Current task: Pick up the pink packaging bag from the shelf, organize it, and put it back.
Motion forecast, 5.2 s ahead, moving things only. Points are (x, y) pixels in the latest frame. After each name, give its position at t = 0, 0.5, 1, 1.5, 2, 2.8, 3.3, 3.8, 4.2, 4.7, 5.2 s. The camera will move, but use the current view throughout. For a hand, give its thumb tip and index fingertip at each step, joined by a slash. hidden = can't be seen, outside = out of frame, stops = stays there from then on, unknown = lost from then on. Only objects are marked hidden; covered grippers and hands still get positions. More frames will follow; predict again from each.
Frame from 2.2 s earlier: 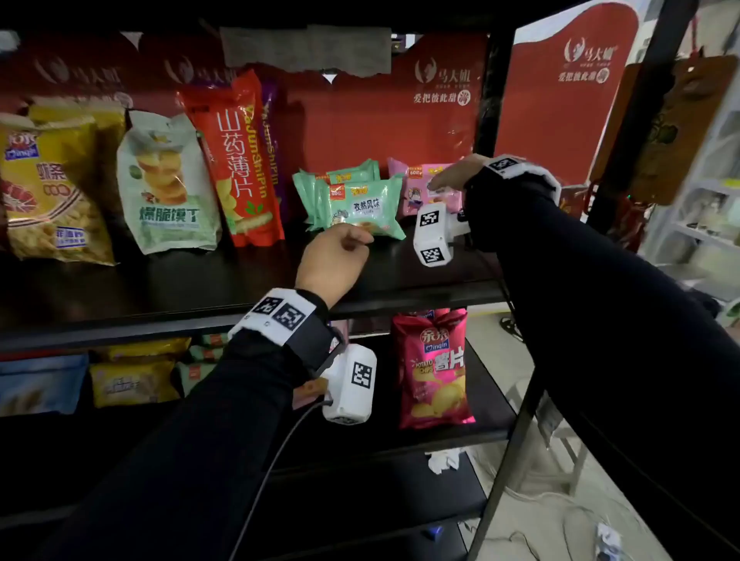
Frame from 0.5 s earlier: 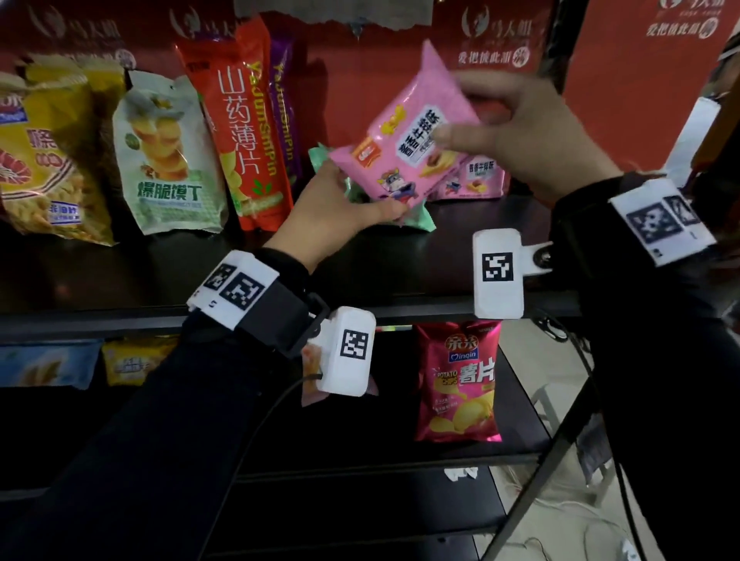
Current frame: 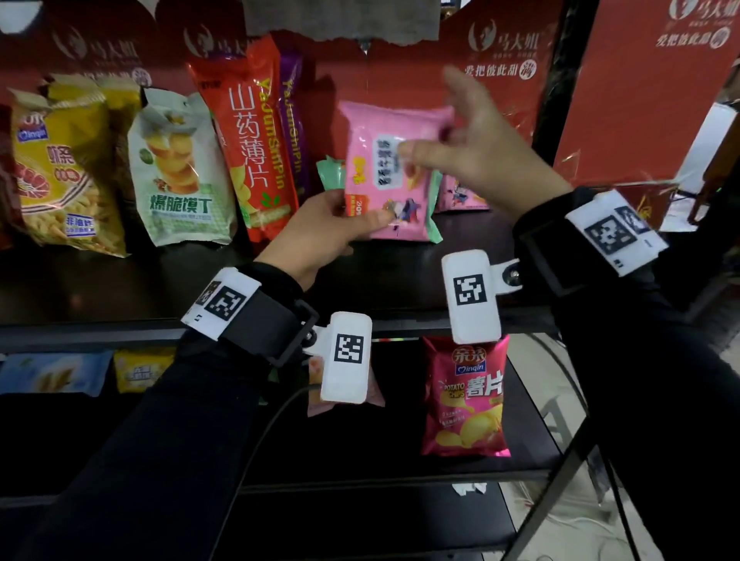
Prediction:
pink snack packet: (391, 171) (387, 178) (375, 180) (361, 201) (377, 140) (380, 182) (389, 195) (387, 208) (383, 208) (360, 227) (366, 206)
left hand: (392, 208)/(382, 200) (392, 196)/(384, 187) (370, 171)/(373, 166) (357, 175)/(356, 163) (306, 131)/(336, 170) (379, 195)/(393, 179) (394, 174)/(389, 157) (373, 149)/(374, 170) (371, 172)/(367, 165) (316, 188)/(359, 219) (367, 225)/(366, 208)
right hand: (395, 152)/(439, 79) (393, 198)/(391, 188) (372, 191)/(371, 177) (360, 162)/(352, 164) (395, 114)/(399, 104) (381, 185)/(381, 173) (400, 157)/(399, 158) (399, 139)/(398, 145) (375, 174)/(388, 154) (361, 241)/(369, 225) (374, 229)/(374, 207)

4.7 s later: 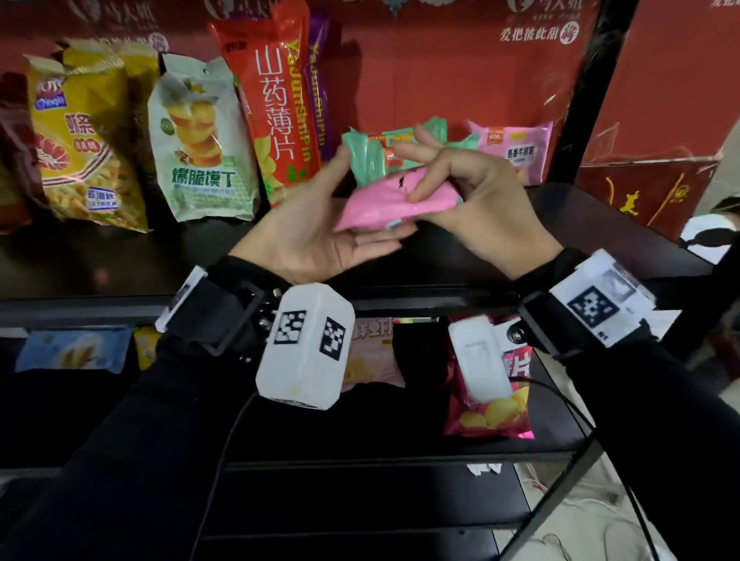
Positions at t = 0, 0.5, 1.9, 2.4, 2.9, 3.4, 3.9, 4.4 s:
pink snack packet: (397, 200) (401, 178) (368, 193) (418, 164) (409, 169) (415, 175) (389, 170) (344, 189)
left hand: (350, 158)/(393, 193) (405, 197)/(400, 181) (325, 159)/(346, 151) (388, 187)/(362, 173) (371, 171)/(373, 151) (365, 173)/(367, 171) (330, 151)/(334, 172) (327, 172)/(294, 177)
right hand: (399, 214)/(412, 196) (410, 202)/(409, 180) (377, 190)/(381, 160) (429, 169)/(418, 157) (432, 175)/(435, 168) (440, 185)/(446, 170) (411, 168)/(430, 165) (418, 214)/(420, 194)

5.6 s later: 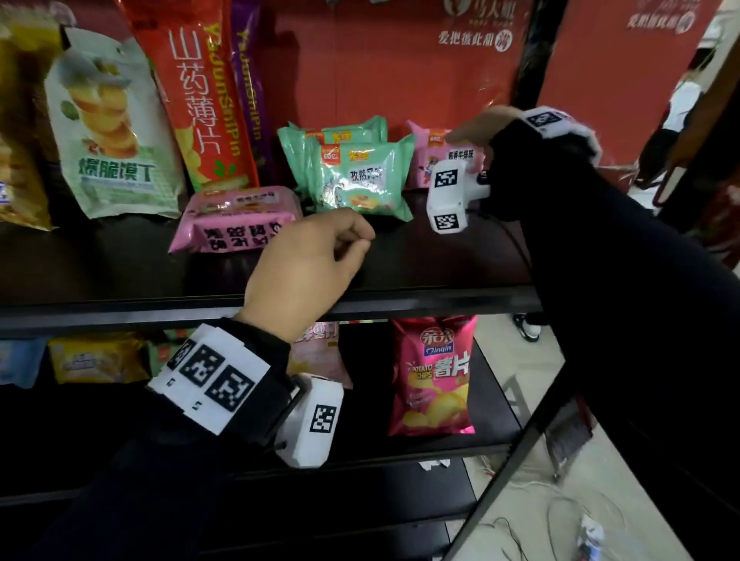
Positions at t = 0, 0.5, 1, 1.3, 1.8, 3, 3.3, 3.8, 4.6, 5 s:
pink snack packet: (443, 153) (460, 147) (477, 143) (491, 109) (335, 163) (374, 181) (374, 172) (374, 192) (362, 198) (355, 187)
left hand: (365, 241)/(373, 235) (370, 249)/(378, 243) (366, 242)/(373, 236) (363, 207)/(368, 202) (339, 174)/(332, 163) (376, 218)/(361, 170) (364, 208)/(354, 189) (362, 228)/(361, 205) (365, 163)/(356, 154) (339, 120)/(353, 120)

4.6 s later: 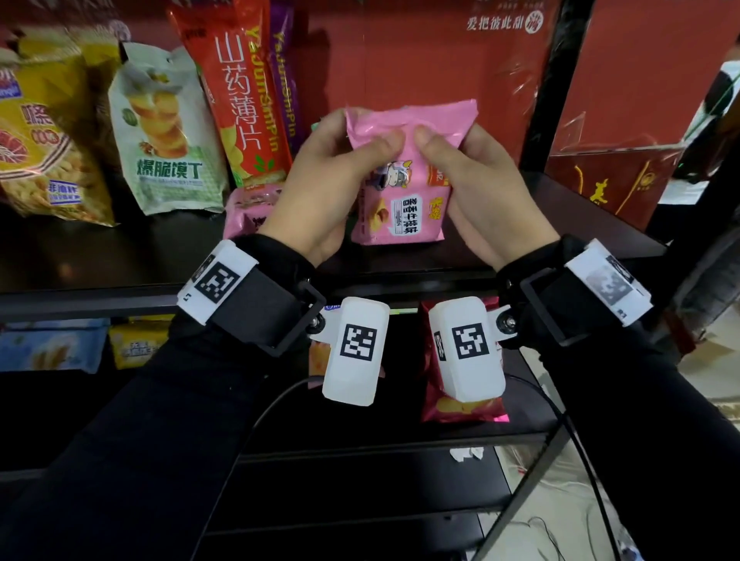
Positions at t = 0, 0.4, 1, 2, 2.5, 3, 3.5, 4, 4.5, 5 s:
pink snack packet: (405, 174) (399, 162) (422, 105) (406, 172) (404, 164) (406, 159) (414, 152) (420, 156) (437, 169) (422, 188)
left hand: (400, 148)/(391, 140) (375, 108)/(388, 107) (399, 159)/(380, 116) (397, 150)/(397, 150) (388, 130)/(390, 122) (371, 106)/(385, 111) (408, 130)/(388, 107) (373, 127)/(379, 116) (372, 118)/(403, 98) (403, 186)/(392, 147)
right hand: (415, 138)/(407, 129) (421, 124)/(406, 123) (522, 70)/(452, 87) (415, 182)/(403, 159) (410, 135)/(402, 119) (430, 94)/(416, 103) (399, 185)/(397, 107) (469, 136)/(454, 126) (492, 117)/(444, 154) (452, 184)/(473, 136)

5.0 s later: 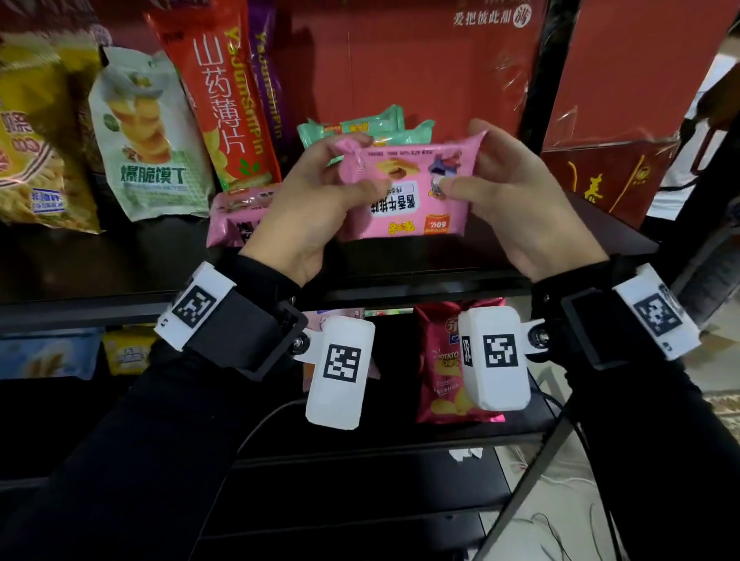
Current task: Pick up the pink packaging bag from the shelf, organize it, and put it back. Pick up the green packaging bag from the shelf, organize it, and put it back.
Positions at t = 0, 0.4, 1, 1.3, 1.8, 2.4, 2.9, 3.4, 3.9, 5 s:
pink snack packet: (407, 189) (409, 205) (411, 146) (426, 164) (416, 162) (392, 166) (409, 156) (489, 85) (472, 135) (462, 137)
left hand: (387, 188)/(374, 147) (368, 151)/(390, 157) (413, 169)/(389, 155) (412, 157)/(390, 135) (394, 174)/(376, 162) (350, 161)/(333, 176) (344, 162)/(335, 169) (374, 228)/(382, 227) (375, 229)/(381, 230) (287, 251)/(298, 248)
right hand: (436, 184)/(459, 134) (454, 142)/(435, 153) (453, 167)/(424, 164) (451, 141)/(449, 146) (452, 156)/(457, 147) (431, 165)/(438, 160) (451, 153)/(463, 150) (506, 96)/(512, 92) (493, 159)/(498, 155) (269, 183)/(303, 195)

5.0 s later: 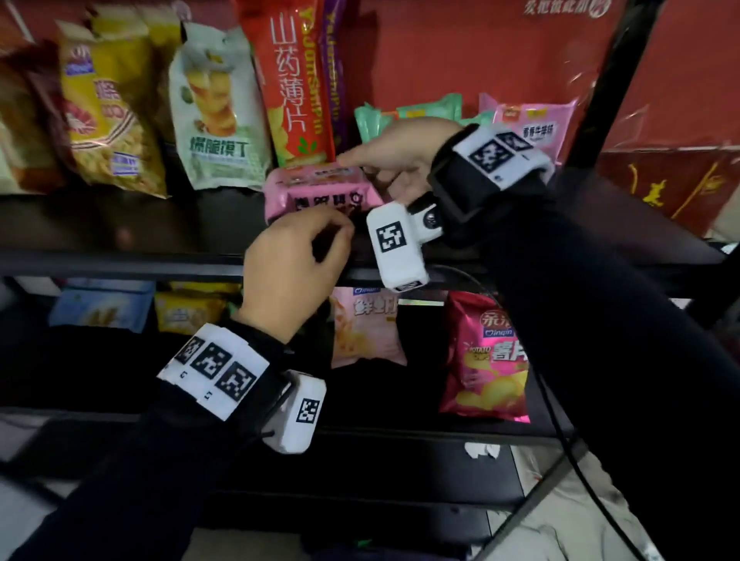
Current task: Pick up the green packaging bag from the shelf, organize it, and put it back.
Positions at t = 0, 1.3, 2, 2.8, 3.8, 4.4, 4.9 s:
pink snack packet: (321, 192) (538, 138) (527, 136) (527, 134) (534, 130) (507, 109) (507, 109)
green snack packet: (430, 130) (430, 130) (430, 130) (430, 130) (430, 130) (437, 154) (416, 127)
left hand: (342, 227)/(351, 226) (396, 216)/(400, 224) (399, 218)/(401, 228) (395, 223)/(402, 230) (396, 222)/(401, 230) (396, 220)/(401, 229) (391, 197)/(354, 146)
right hand: (328, 161)/(358, 176) (540, 156)/(545, 160) (505, 99)/(502, 98) (538, 159)/(562, 166) (542, 158)/(547, 149) (454, 131)/(468, 147) (436, 143)/(448, 152)

